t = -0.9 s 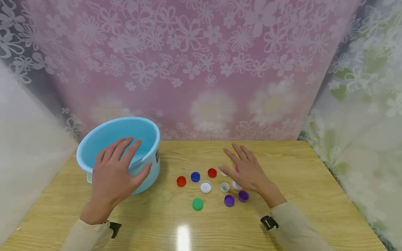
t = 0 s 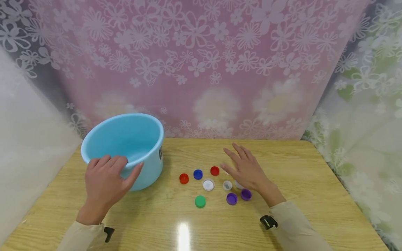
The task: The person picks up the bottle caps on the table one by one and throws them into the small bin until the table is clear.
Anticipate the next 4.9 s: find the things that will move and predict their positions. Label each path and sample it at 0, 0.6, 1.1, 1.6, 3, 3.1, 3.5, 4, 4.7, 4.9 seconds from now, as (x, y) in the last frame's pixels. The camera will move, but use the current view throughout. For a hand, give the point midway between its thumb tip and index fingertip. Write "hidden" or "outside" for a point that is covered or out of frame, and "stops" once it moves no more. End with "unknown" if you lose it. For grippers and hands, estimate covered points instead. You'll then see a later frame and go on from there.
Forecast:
red bottle cap: (215, 171) (215, 171) (215, 171) (214, 170) (218, 166) (219, 163) (214, 149) (208, 136) (185, 122) (174, 122)
right hand: (228, 157) (227, 157) (219, 165) (216, 171) (220, 167) (221, 165) (217, 149) (211, 137) (188, 122) (177, 123)

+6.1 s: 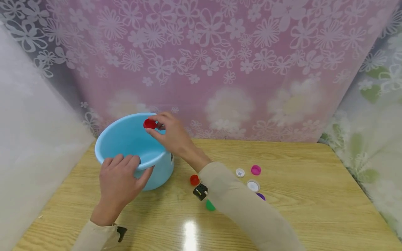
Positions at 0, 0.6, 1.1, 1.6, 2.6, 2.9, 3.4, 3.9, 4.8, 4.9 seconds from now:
red bottle cap: (150, 124) (150, 132) (152, 133) (151, 135) (150, 137) (150, 138) hidden hidden hidden hidden
right hand: (153, 126) (152, 132) (154, 134) (153, 136) (152, 137) (152, 137) (152, 136) (155, 131) (249, 143) (253, 147)

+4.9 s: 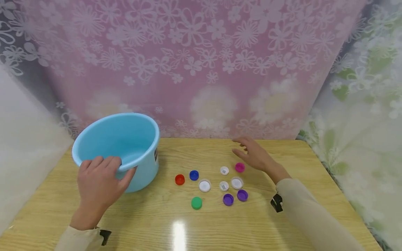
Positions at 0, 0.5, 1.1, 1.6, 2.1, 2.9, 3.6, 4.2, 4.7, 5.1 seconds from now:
pink bottle cap: (239, 167) (239, 167) (240, 167) (239, 168) (240, 168) (238, 147) (217, 126) (195, 116) (173, 114) (154, 118)
right hand: (236, 145) (242, 163) (245, 168) (244, 168) (244, 168) (241, 149) (222, 128) (199, 119) (178, 116) (159, 120)

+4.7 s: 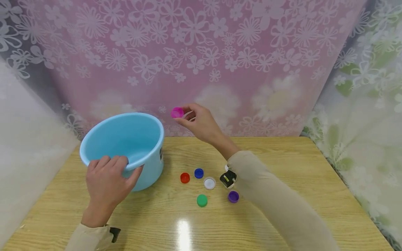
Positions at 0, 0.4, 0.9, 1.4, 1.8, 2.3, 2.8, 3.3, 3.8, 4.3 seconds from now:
pink bottle cap: (177, 113) (159, 117) (147, 121) (142, 125) (142, 128) (142, 129) (142, 128) hidden hidden hidden
right hand: (182, 115) (163, 119) (151, 123) (146, 128) (147, 130) (147, 131) (147, 131) (149, 129) (167, 123) (204, 125)

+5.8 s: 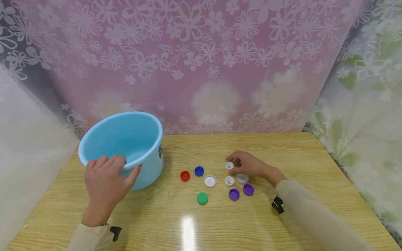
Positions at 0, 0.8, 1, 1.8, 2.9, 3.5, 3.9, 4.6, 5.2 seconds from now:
small white bottle cap: (229, 165) (230, 164) (229, 158) (223, 133) (167, 113) (141, 121) (140, 126) hidden hidden
right hand: (232, 166) (233, 163) (232, 158) (227, 133) (172, 114) (147, 122) (145, 126) (147, 127) (180, 117)

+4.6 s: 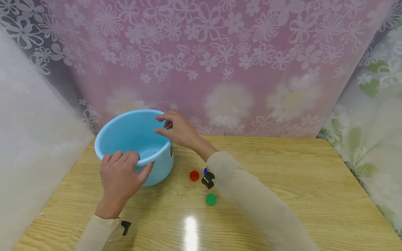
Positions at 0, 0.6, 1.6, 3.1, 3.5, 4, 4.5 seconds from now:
right hand: (161, 125) (194, 118) (252, 164) (253, 180) stops

